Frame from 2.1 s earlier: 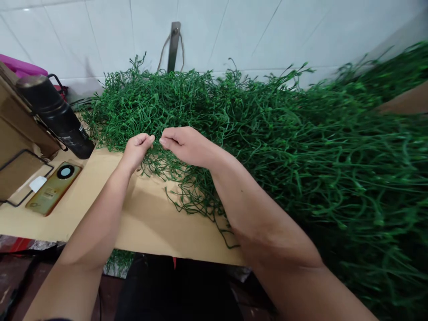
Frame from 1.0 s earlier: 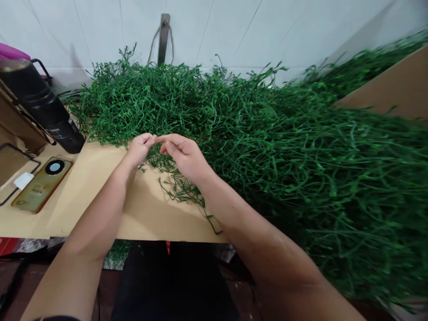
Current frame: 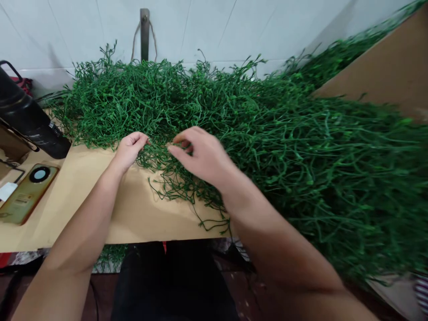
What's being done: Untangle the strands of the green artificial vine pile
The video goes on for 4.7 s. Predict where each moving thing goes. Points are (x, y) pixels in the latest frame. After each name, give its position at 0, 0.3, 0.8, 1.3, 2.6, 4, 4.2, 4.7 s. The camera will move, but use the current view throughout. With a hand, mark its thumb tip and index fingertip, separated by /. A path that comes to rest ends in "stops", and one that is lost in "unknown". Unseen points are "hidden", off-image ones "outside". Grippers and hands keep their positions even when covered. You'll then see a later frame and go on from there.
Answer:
long green artificial vine stem: (148, 132) (151, 135) (158, 135) (168, 133) (160, 123) (160, 133) (161, 134) (157, 131)
left hand: (147, 136)/(147, 143) (151, 140)/(150, 146) (155, 142)/(154, 148) (164, 142)/(163, 147) (162, 135)/(153, 138) (157, 144)/(154, 145) (161, 145)/(154, 149) (156, 138)/(148, 149)
right hand: (169, 150)/(173, 146) (153, 145)/(155, 152) (163, 137)/(162, 147) (181, 117)/(178, 143) (162, 143)/(160, 145) (165, 141)/(172, 150) (171, 129)/(175, 142) (169, 128)/(174, 142)

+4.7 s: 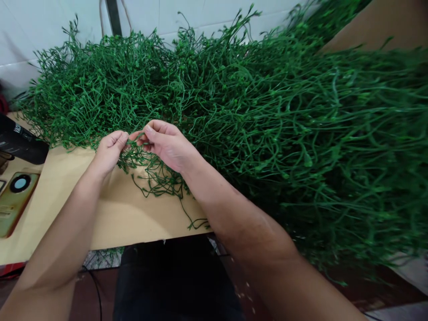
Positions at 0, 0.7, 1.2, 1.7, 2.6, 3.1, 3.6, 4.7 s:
long green artificial vine stem: (128, 125) (135, 125) (122, 121) (131, 128) (100, 119) (119, 119) (127, 125) (107, 110)
left hand: (132, 132)/(125, 146) (138, 137)/(136, 145) (123, 126)/(117, 142) (131, 136)/(128, 144) (107, 129)/(108, 137) (121, 129)/(117, 140) (131, 131)/(127, 144) (103, 130)/(101, 126)
right hand: (138, 121)/(148, 135) (133, 143)/(142, 153) (139, 139)/(143, 145) (138, 145)/(144, 155) (154, 109)/(158, 139) (153, 133)/(159, 124) (135, 137)/(139, 148) (143, 139)/(149, 136)

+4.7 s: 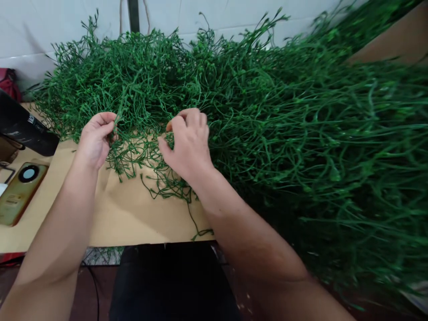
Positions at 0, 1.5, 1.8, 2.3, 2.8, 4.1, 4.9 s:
long green artificial vine stem: (121, 105) (91, 106) (125, 107) (138, 108) hidden (201, 98) (235, 78)
short green vine sprig: hidden hidden hidden (138, 150) (109, 197) hidden hidden
left hand: (116, 126)/(114, 121) (101, 123)/(101, 126) (123, 120)/(127, 131) (142, 129)/(142, 136) unknown
right hand: (156, 138)/(162, 135) (112, 201)/(112, 203) (157, 143)/(160, 142) (141, 144)/(146, 154) (124, 178)/(124, 184) (165, 110)/(163, 126) (216, 90)/(216, 114)

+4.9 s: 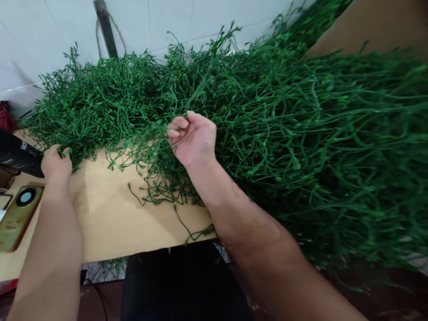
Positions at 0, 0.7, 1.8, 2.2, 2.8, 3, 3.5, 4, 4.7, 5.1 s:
long green artificial vine stem: (199, 91) (195, 103) (137, 135) (129, 137) (124, 136) (118, 133) (105, 137) (101, 136) (105, 132) (115, 128)
left hand: (75, 147)/(70, 145) (104, 164)/(102, 140) (139, 150)/(143, 150) (125, 139)/(129, 150) (126, 139)/(127, 151) (121, 134)/(121, 146) (107, 131)/(107, 143) (98, 135)/(99, 143) (101, 134)/(106, 136) (108, 132)/(119, 135)
right hand: (185, 102)/(189, 122) (170, 110)/(175, 127) (130, 146)/(139, 147) (135, 146)/(140, 148) (128, 168)/(132, 169) (127, 162)/(130, 165) (124, 167)/(136, 172) (113, 186)/(131, 189) (135, 136)/(145, 152) (142, 130)/(151, 148)

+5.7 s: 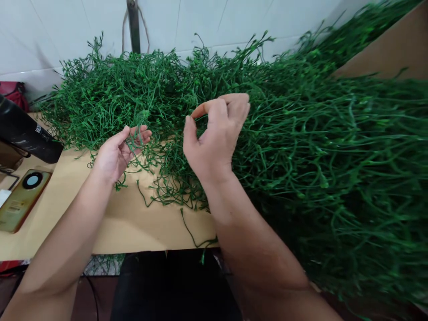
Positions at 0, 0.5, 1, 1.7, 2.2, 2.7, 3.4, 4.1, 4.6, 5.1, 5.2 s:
long green artificial vine stem: (139, 123) (146, 129) (123, 131) (124, 133) (123, 130) (119, 131) (141, 112) (181, 120) (188, 118) (192, 116) (195, 121)
left hand: (128, 126)/(143, 128) (136, 131)/(152, 129) (124, 129)/(126, 127) (122, 131)/(127, 127) (123, 130)/(130, 126) (114, 131)/(117, 129) (140, 138)/(140, 145) (147, 139)/(142, 145) (146, 135)/(143, 146) (141, 139)/(142, 144) (137, 139)/(139, 143)
right hand: (184, 120)/(187, 120) (143, 157)/(148, 159) (140, 161)/(148, 169) (144, 157)/(144, 161) (141, 157)/(144, 160) (133, 177)/(134, 185) (183, 127)/(196, 128) (150, 145)/(151, 147) (152, 143)/(154, 149) (153, 142)/(161, 153) (149, 146)/(161, 157)

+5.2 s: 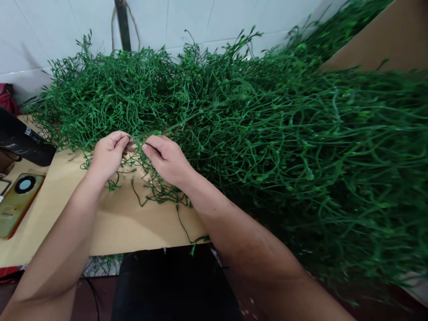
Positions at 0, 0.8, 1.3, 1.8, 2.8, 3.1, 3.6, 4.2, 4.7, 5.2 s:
long green artificial vine stem: (186, 119) (203, 112) (204, 149) (149, 178) (205, 136) (201, 145) (200, 136) (193, 111) (196, 114) (196, 148)
left hand: (130, 139)/(132, 143) (133, 142)/(131, 149) (138, 148)/(135, 158) (134, 138)/(125, 146) (139, 147)/(137, 143) (140, 151)/(136, 146) (146, 150)/(133, 162) (162, 154)/(137, 167) (155, 152)/(142, 155) (140, 152)/(139, 152)
right hand: (142, 146)/(154, 156) (154, 132)/(151, 145) (139, 146)/(147, 152) (136, 152)/(145, 161) (147, 143)/(150, 145) (151, 139)/(153, 145) (150, 135)/(163, 149) (157, 127)/(166, 138) (154, 122)/(165, 135) (144, 148)/(143, 139)

